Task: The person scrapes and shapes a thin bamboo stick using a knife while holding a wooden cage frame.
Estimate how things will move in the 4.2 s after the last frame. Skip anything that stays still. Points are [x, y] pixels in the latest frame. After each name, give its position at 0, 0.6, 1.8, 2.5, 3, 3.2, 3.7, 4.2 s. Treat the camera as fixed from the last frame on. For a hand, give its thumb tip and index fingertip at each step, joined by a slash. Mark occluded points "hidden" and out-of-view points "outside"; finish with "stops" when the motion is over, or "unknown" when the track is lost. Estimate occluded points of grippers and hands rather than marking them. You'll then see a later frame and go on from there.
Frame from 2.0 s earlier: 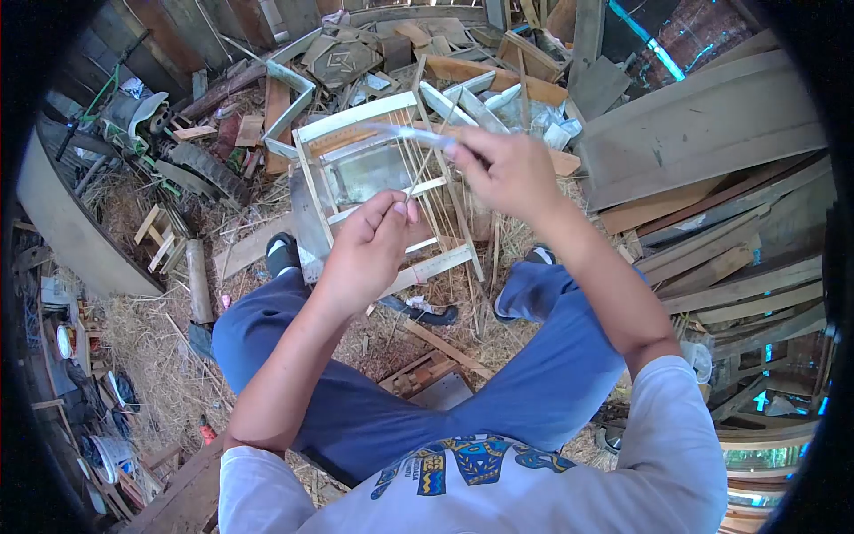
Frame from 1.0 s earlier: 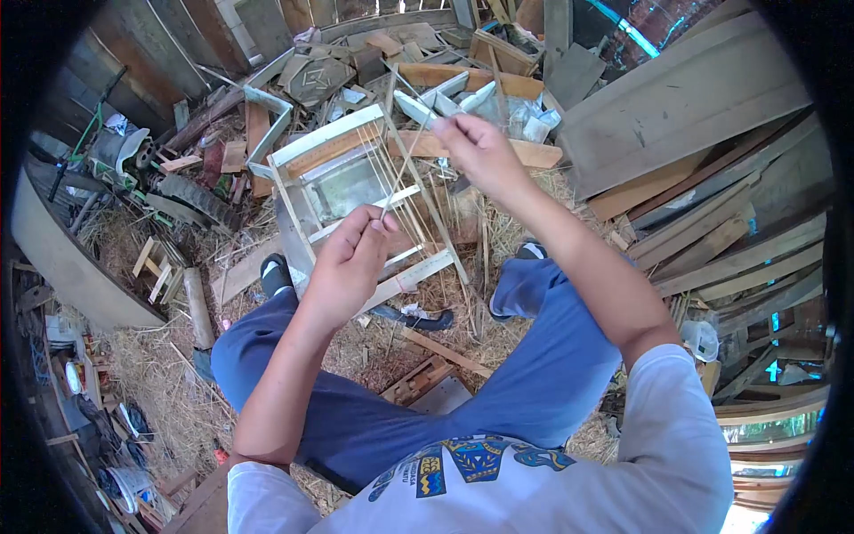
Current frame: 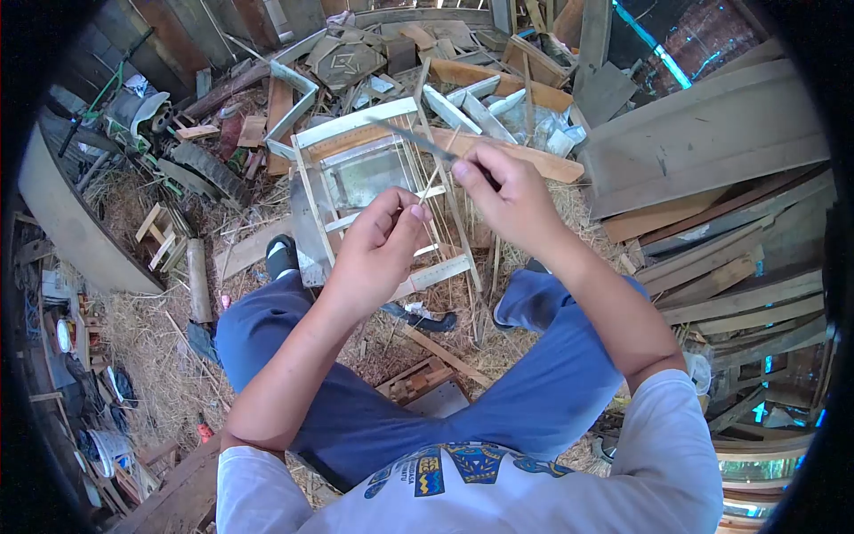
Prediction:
knife with black handle: [440, 152] [435, 172] [442, 179] [512, 114] [436, 177] [432, 187] [488, 135] [437, 180]
right hand: [454, 171]/[460, 171] [447, 186]/[466, 182] [459, 192]/[475, 189] [506, 125]/[515, 134] [452, 185]/[471, 188] [450, 198]/[471, 197] [484, 150]/[494, 155] [446, 199]/[467, 198]

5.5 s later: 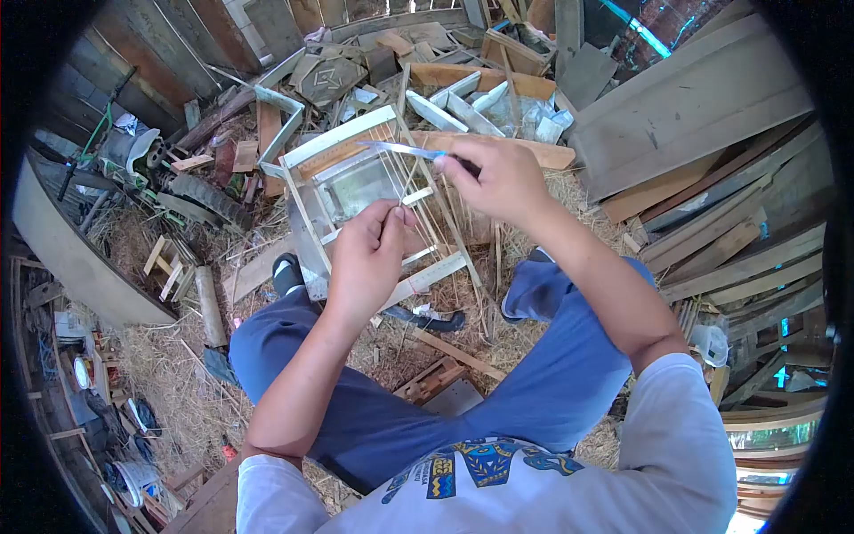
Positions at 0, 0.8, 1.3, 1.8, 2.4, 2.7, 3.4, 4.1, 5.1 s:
knife with black handle: [427, 154] [409, 174] [424, 156] [413, 181] [458, 122] [423, 156] [423, 159] [451, 127] [452, 123]
right hand: [437, 165]/[455, 167] [429, 187]/[444, 187] [432, 164]/[455, 169] [433, 180]/[448, 180] [459, 131]/[472, 139] [429, 181]/[447, 183] [440, 165]/[454, 170] [458, 136]/[471, 148] [456, 135]/[472, 145]

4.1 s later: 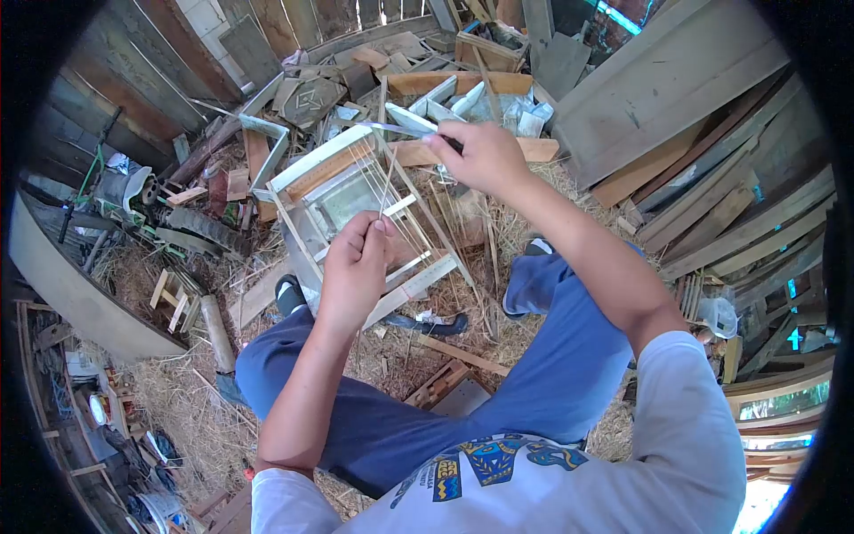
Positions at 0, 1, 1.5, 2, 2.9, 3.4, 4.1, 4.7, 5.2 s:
knife with black handle: [422, 133] [422, 130] [396, 172] [401, 141] [397, 166] [389, 180] [396, 149] [398, 170] [389, 179]
right hand: [428, 142]/[443, 151] [426, 141]/[445, 148] [414, 170]/[435, 173] [421, 164]/[427, 173] [417, 174]/[429, 186] [410, 187]/[421, 195] [417, 165]/[424, 175] [416, 170]/[428, 181] [408, 186]/[423, 197]

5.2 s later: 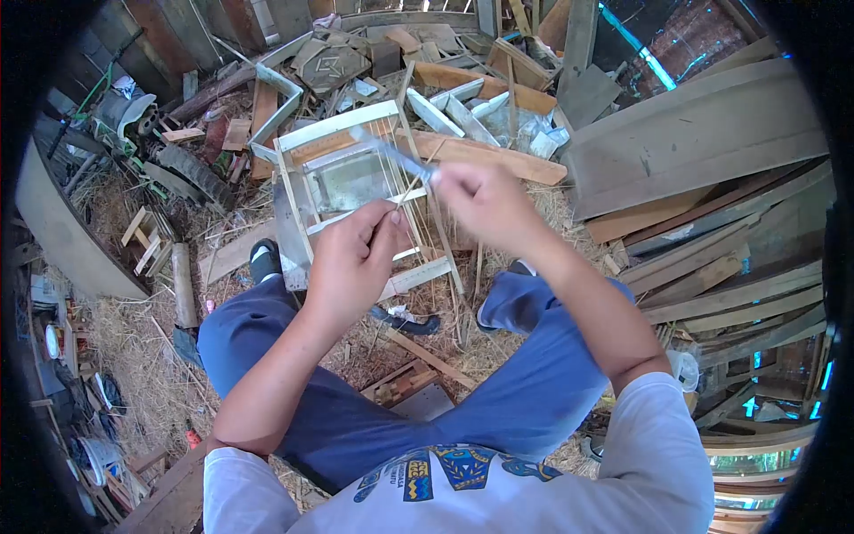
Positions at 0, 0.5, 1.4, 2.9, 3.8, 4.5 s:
knife with black handle: [415, 168] [415, 165] [420, 159] [416, 163] [421, 153] [421, 151]
left hand: [394, 218]/[397, 231] [392, 215]/[397, 225] [387, 220]/[390, 215] stops
right hand: [434, 182]/[445, 196] [438, 180]/[446, 195] [440, 174]/[446, 187] [436, 182]/[438, 183] [433, 174]/[436, 178] [439, 174]/[446, 180]

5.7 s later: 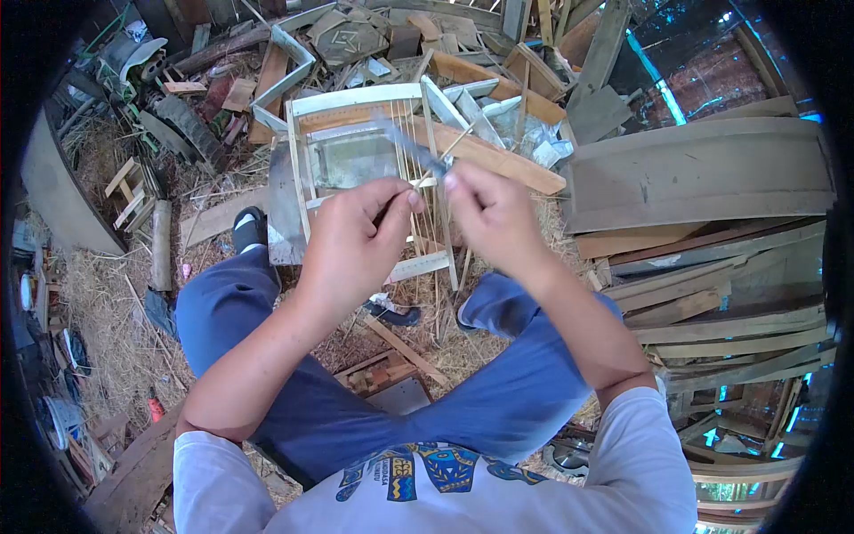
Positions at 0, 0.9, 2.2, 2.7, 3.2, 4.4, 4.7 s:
knife with black handle: [430, 162] [472, 122] [436, 143] [424, 146] [403, 163] [433, 149] [403, 166]
thin bamboo stick: [438, 162] [447, 178] [434, 150] [431, 147] [428, 142] stops
left hand: [407, 200]/[412, 211] [420, 206]/[418, 210] [397, 190]/[393, 189] [396, 188]/[393, 186] [389, 181]/[389, 179] stops
right hand: [448, 184]/[451, 192] [472, 146]/[461, 164] [454, 157]/[462, 176] [446, 164]/[454, 180] [426, 181]/[434, 195] [445, 165]/[456, 182] [422, 189]/[429, 201]

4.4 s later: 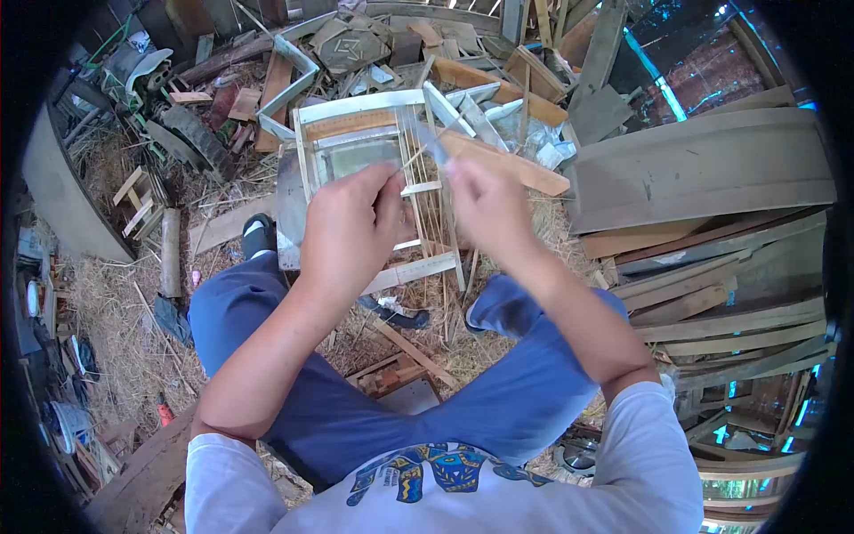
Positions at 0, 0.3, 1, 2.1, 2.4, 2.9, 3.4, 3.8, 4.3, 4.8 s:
knife with black handle: [436, 152] [408, 169] [448, 132] [450, 145] [426, 159] [411, 172] [435, 157] [451, 132] [449, 133] [448, 143]
thin bamboo stick: [427, 144] [430, 143] [425, 143] [432, 152] [434, 151] [434, 156] [433, 154] [425, 158] [424, 164] [426, 165]
left hand: [396, 183]/[394, 182] [395, 181]/[392, 180] [395, 178]/[397, 178] [394, 188]/[394, 186] [396, 188]/[396, 189] [401, 189]/[402, 189] [400, 188]/[396, 205] [399, 184]/[394, 210] [401, 187]/[400, 215] [406, 189]/[409, 217]
right hand: [448, 167]/[459, 184] [426, 191]/[434, 203] [452, 154]/[457, 168] [465, 155]/[466, 174] [447, 169]/[453, 187] [430, 188]/[439, 204] [449, 171]/[453, 189] [451, 160]/[457, 178] stops

